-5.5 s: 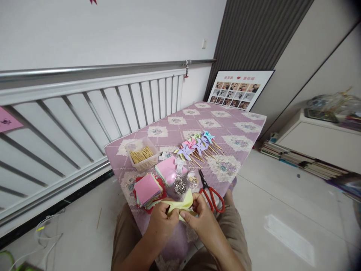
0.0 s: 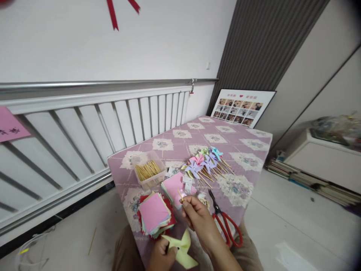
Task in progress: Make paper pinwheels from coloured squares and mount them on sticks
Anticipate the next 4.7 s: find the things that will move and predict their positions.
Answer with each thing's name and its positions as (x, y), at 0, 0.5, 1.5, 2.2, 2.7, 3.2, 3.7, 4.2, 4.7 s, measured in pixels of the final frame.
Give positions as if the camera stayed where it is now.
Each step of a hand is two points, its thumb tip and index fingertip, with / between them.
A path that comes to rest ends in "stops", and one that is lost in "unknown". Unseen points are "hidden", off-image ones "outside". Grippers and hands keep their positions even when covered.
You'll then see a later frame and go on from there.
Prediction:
yellow paper pinwheel: (180, 248) (185, 233) (189, 252) (183, 249) (184, 248) (184, 247) (184, 245) (185, 247) (185, 250)
wooden stick: (182, 197) (201, 221) (193, 243) (188, 243) stops
left hand: (180, 247)/(179, 247) (182, 227)/(179, 228) (188, 243)/(185, 244) (182, 242)/(181, 240) (182, 239)/(181, 241) (183, 239)/(182, 241) (182, 235)/(179, 241) (183, 233)/(179, 240) (184, 238)/(179, 244)
right hand: (183, 199)/(184, 209) (204, 226)/(204, 234) (200, 252)/(199, 265) (194, 250)/(193, 263) (193, 250)/(192, 261) (193, 248)/(191, 259) (191, 248)/(190, 258) (194, 247)/(191, 257) (194, 250)/(190, 259)

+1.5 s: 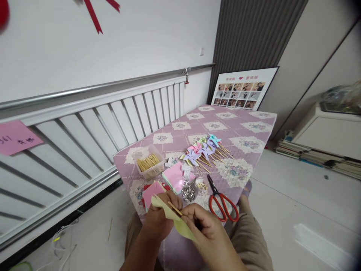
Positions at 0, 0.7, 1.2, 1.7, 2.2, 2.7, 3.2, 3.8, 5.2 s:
right hand: (181, 215)/(182, 225) (178, 216)/(177, 225) (176, 214)/(177, 223) (176, 213)/(176, 222) (176, 214)/(176, 222) (176, 212)/(176, 221) (175, 213)/(176, 222) stops

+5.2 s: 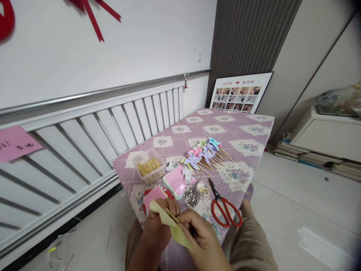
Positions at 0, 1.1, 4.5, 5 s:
yellow paper pinwheel: (170, 221) (180, 204) (217, 150) (216, 151)
wooden stick: (174, 218) (184, 219) (226, 158) (224, 160)
left hand: (168, 213)/(165, 217) (178, 201)/(178, 199) unknown
right hand: (178, 223)/(176, 231) (179, 211)/(183, 220) (231, 162)/(230, 160) (241, 172)/(239, 173)

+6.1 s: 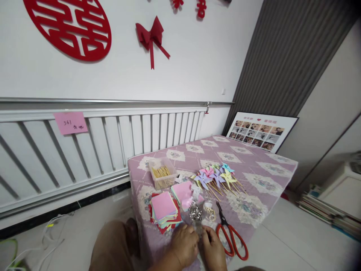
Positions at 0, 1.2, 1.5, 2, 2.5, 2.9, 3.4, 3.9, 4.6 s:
pink paper square: (164, 205) (164, 205) (164, 205) (164, 205) (164, 205) (164, 205) (164, 203) (163, 200) (151, 184)
left hand: (196, 245)/(197, 244) (164, 207)/(166, 202) (166, 215)/(167, 206) (166, 212)/(167, 206) (165, 213)/(167, 207) (166, 214)/(166, 207) (165, 211)/(166, 209) (160, 203)/(163, 203) (150, 184)/(151, 184)

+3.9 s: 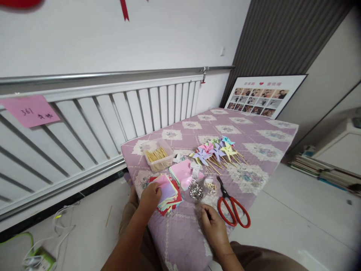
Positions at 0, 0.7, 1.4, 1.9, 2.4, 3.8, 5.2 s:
pink paper square: (162, 182) (146, 169) (175, 192) (180, 195) (188, 202) (189, 206) (199, 215)
left hand: (159, 188)/(162, 186) (143, 171)/(145, 171) (165, 190)/(166, 185) (172, 196)/(172, 191) (181, 205)/(181, 201) (192, 213)/(190, 207) unknown
right hand: (202, 209)/(199, 207) (202, 209)/(199, 206) (203, 211)/(199, 208) (207, 223)/(207, 216) (195, 228)/(195, 212) (198, 224)/(196, 233) (213, 222)/(206, 212)

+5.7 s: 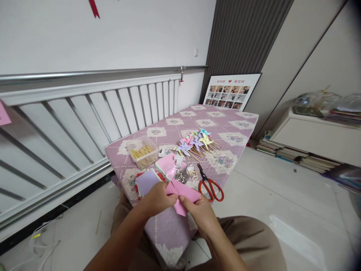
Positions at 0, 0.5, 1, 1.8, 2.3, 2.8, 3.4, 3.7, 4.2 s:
pink paper square: (182, 194) (183, 186) (179, 189) (173, 186) (175, 180) (177, 185) (177, 188) stops
left hand: (174, 197)/(171, 198) (172, 192)/(174, 190) unknown
right hand: (179, 195)/(177, 192) (184, 186)/(182, 185) (180, 189)/(178, 187) (184, 192)/(185, 187) (184, 202)/(179, 192) (184, 196)/(182, 198) (183, 195)/(186, 203) stops

